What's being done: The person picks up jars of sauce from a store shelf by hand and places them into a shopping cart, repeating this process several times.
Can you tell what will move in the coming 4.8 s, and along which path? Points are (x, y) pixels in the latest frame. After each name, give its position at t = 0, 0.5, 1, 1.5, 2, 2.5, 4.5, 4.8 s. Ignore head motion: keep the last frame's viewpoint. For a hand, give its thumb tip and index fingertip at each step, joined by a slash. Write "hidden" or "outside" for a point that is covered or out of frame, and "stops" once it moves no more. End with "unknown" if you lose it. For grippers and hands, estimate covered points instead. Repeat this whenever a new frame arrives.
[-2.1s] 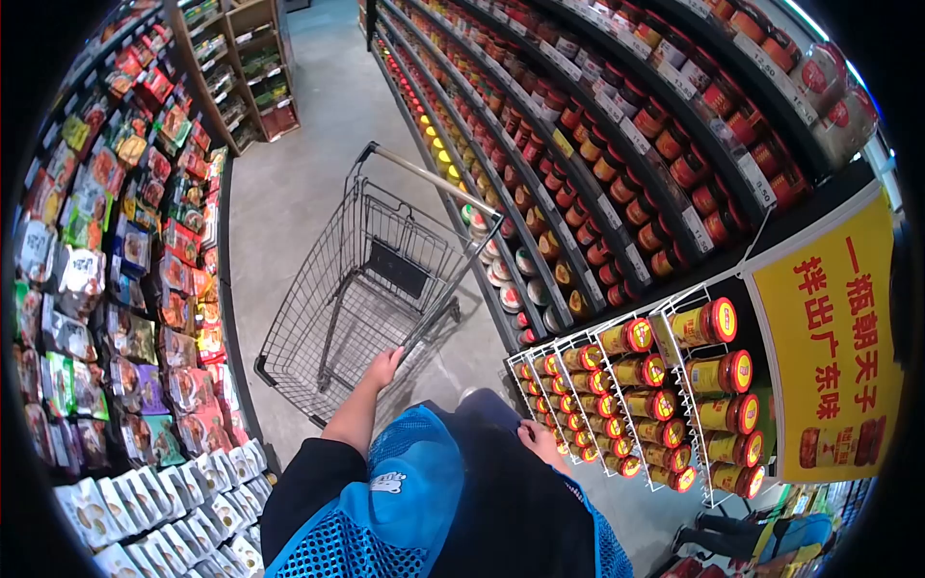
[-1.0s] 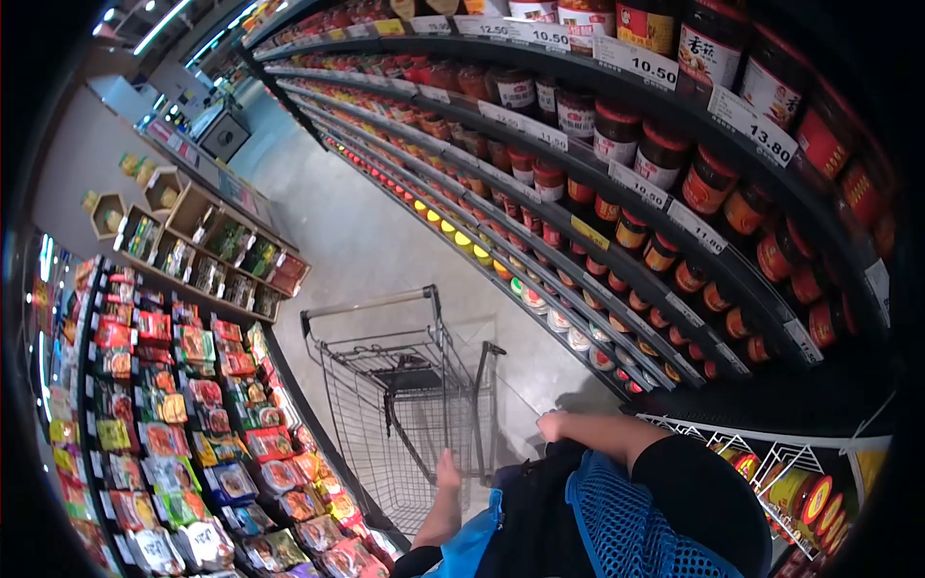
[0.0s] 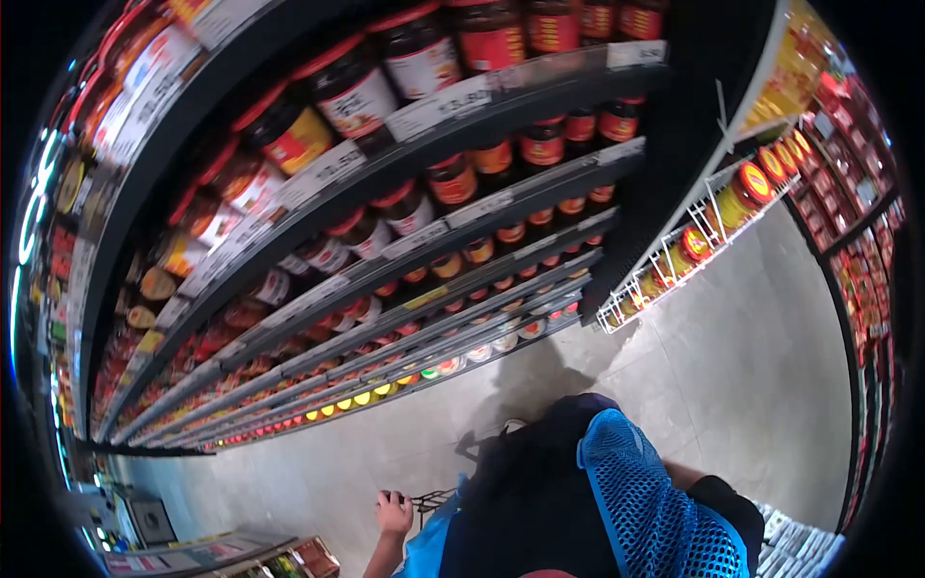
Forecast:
wire shopping cart: (431, 506) (630, 522) (641, 511) (665, 490) (683, 465) (669, 469) hidden (643, 472)
left hand: (408, 499)/(399, 494) (430, 465)/(423, 462) (461, 426)/(453, 421) (464, 429)/(455, 425) (469, 437)/(459, 433) (418, 453)/(411, 448) unknown
right hand: (656, 447)/(658, 455) (641, 477)/(640, 484) (643, 482)/(645, 488) (653, 458)/(659, 463) (653, 436)/(666, 441) (644, 434)/(667, 433) unknown

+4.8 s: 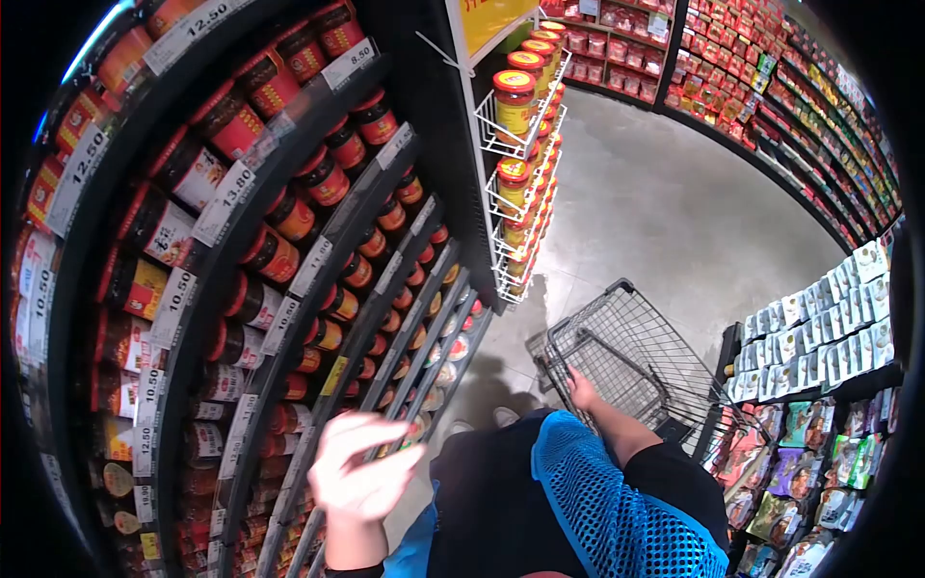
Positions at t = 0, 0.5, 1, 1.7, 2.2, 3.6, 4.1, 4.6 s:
wire shopping cart: (636, 373) (632, 369) (596, 344) stops
red-lidded sauce jar with red label: (374, 118) (374, 118) (374, 118) (371, 126) (377, 124) (383, 123) (392, 116) (496, 221)
left hand: (411, 461)/(411, 447) (438, 453)/(443, 441) (445, 445)/(447, 431) (442, 448)/(441, 437) (447, 443)/(448, 433) (458, 396)/(460, 379) (461, 399)/(461, 381) (459, 335)/(484, 330)
right hand: (567, 380)/(569, 366) (559, 370)/(570, 358) (395, 141)/(398, 106) (382, 128)/(381, 112) (383, 122)/(382, 110) (403, 133)/(373, 107) (409, 131)/(379, 103) (513, 246)/(501, 187)

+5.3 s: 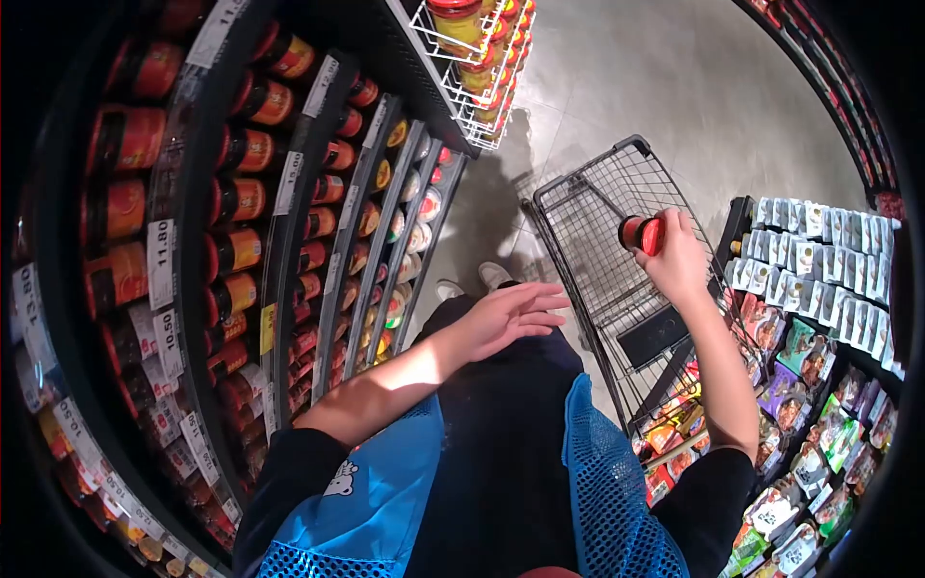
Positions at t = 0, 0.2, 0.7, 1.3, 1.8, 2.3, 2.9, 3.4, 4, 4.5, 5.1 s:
wire shopping cart: (633, 282) (633, 282) (633, 282) (633, 282) (633, 282) (633, 282) (646, 282) (634, 267) (537, 420) stops
red-lidded sauce jar with red label: (642, 234) (620, 236) (577, 222) (558, 209) (558, 211) (555, 223) stops
left hand: (534, 285)/(558, 291) (503, 286)/(527, 289) (436, 316)/(457, 312) (423, 342)/(438, 333) (422, 333)/(441, 326) (420, 337)/(437, 329) (405, 329)/(424, 319) (378, 338)/(396, 323) (357, 365)/(368, 348) (359, 376)/(367, 362) (374, 371)/(384, 355)
right hand: (643, 253)/(662, 217) (616, 243)/(638, 222) (571, 226)/(593, 213) (557, 209)/(564, 198) (549, 220)/(569, 197) (580, 241)/(582, 240) (560, 275)/(559, 262) (555, 276)/(561, 272) (210, 147)/(219, 117) (93, 264)/(68, 255) (104, 178)/(96, 159)

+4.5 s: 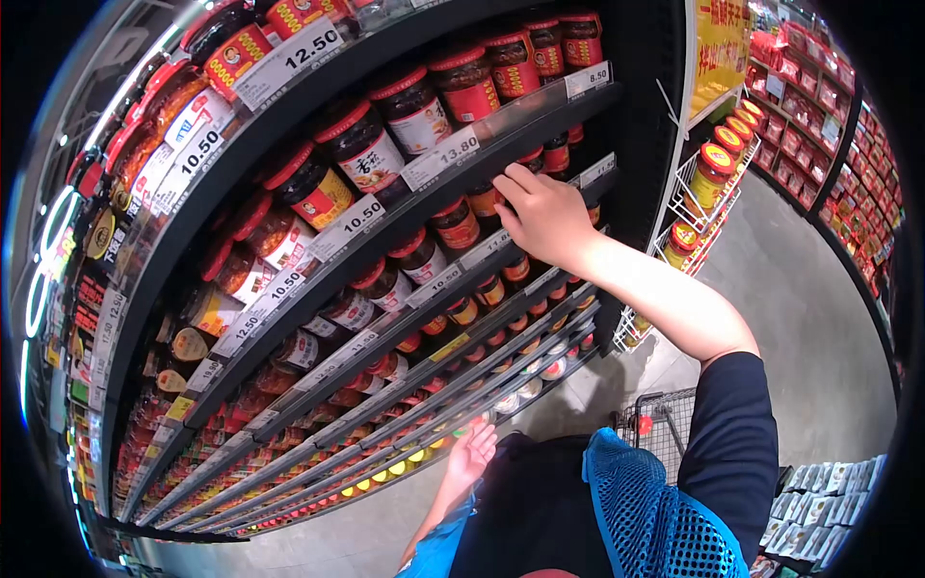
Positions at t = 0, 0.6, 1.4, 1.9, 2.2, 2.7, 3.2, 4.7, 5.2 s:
wire shopping cart: (658, 426) (658, 426) (658, 426) (658, 426) (658, 426) (658, 426) (658, 426) (658, 426) (672, 501)
red-lidded sauce jar with red label: (536, 162) (521, 180) (539, 165) (546, 172) (591, 195) (666, 427) (641, 458) (625, 455) (619, 448)
left hand: (470, 429)/(483, 425) (482, 434)/(495, 430) (475, 435)/(487, 431) (478, 436)/(490, 433) (490, 434)/(500, 432) (539, 429)/(546, 433) (547, 439)/(550, 445) (504, 467)/(505, 471) (463, 474)/(472, 475)
right hand: (508, 206)/(504, 183) (522, 177)/(519, 161) (536, 188)/(545, 152) (548, 196)/(557, 148) (613, 238)/(634, 180) (693, 430)/(718, 399) (659, 452)/(677, 448) (647, 448)/(652, 447) (631, 462)/(636, 451)

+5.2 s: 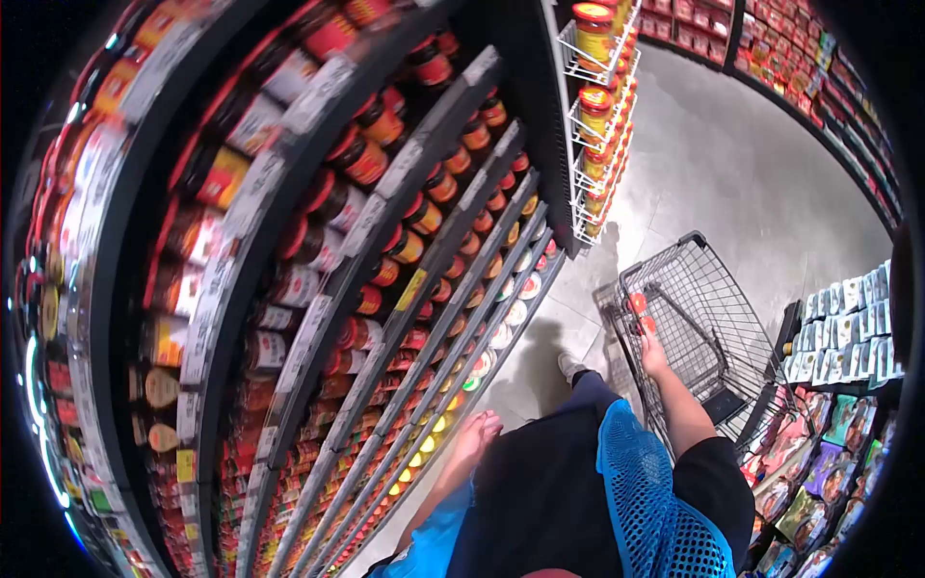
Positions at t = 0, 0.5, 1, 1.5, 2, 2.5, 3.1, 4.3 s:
wire shopping cart: (701, 344) (659, 384) (660, 377) (659, 373) (648, 387) (655, 395) stops
red-lidded sauce jar with white label: (314, 246) (314, 246) (314, 246) (314, 246) (314, 246) (314, 246) (316, 252) (299, 266)
left hand: (483, 415)/(492, 413) (448, 471)/(457, 464) (460, 461)/(469, 455) (468, 443)/(476, 435) (439, 430)/(447, 424) (437, 436)/(447, 431) (435, 448)/(445, 442) (446, 449)/(455, 444)
right hand: (642, 338)/(643, 326) (629, 349)/(631, 336) (616, 353)/(616, 341) (610, 359)/(611, 346) (594, 379)/(595, 366) (359, 313)/(347, 284) (292, 253)/(284, 234) (307, 287)/(273, 250)

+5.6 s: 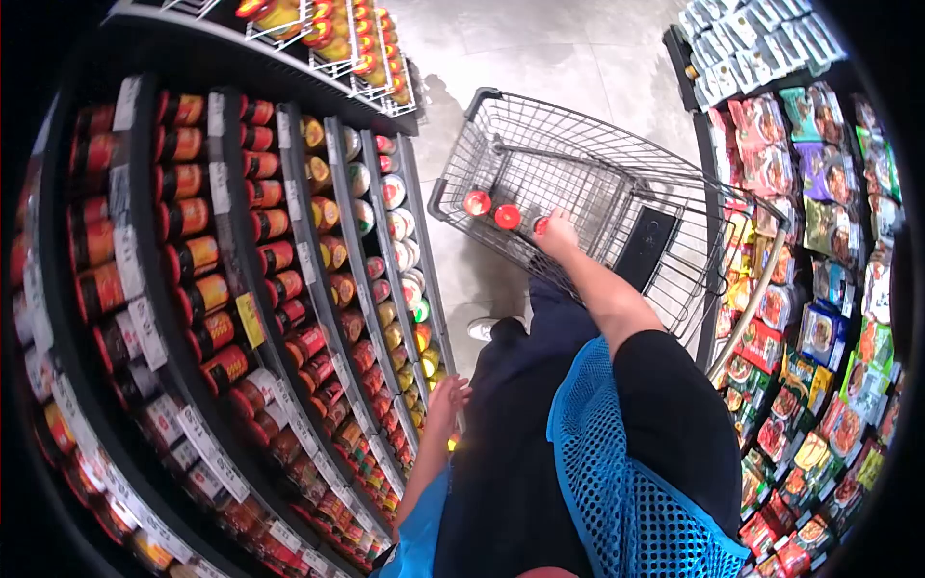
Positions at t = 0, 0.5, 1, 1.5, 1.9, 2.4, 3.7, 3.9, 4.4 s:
dark sauce jar with teal and white label: (211, 481) (211, 481) (211, 481) (211, 481) (211, 481) (211, 481) (208, 506) (207, 514) (213, 540)
left hand: (450, 379)/(456, 377) (472, 375)/(478, 374) (474, 371)/(478, 369) (458, 376)/(464, 372) (423, 390)/(431, 380) (402, 412)/(407, 400) (427, 402)/(431, 393) (429, 402)/(432, 392) (439, 400)/(444, 391)
right hand: (537, 237)/(556, 214) (524, 242)/(538, 223) (523, 242)/(534, 218) (528, 234)/(541, 210) (416, 270)/(412, 252) (237, 524)/(208, 530) (225, 517)/(192, 503) (225, 522)/(190, 516) (242, 545)/(201, 550)

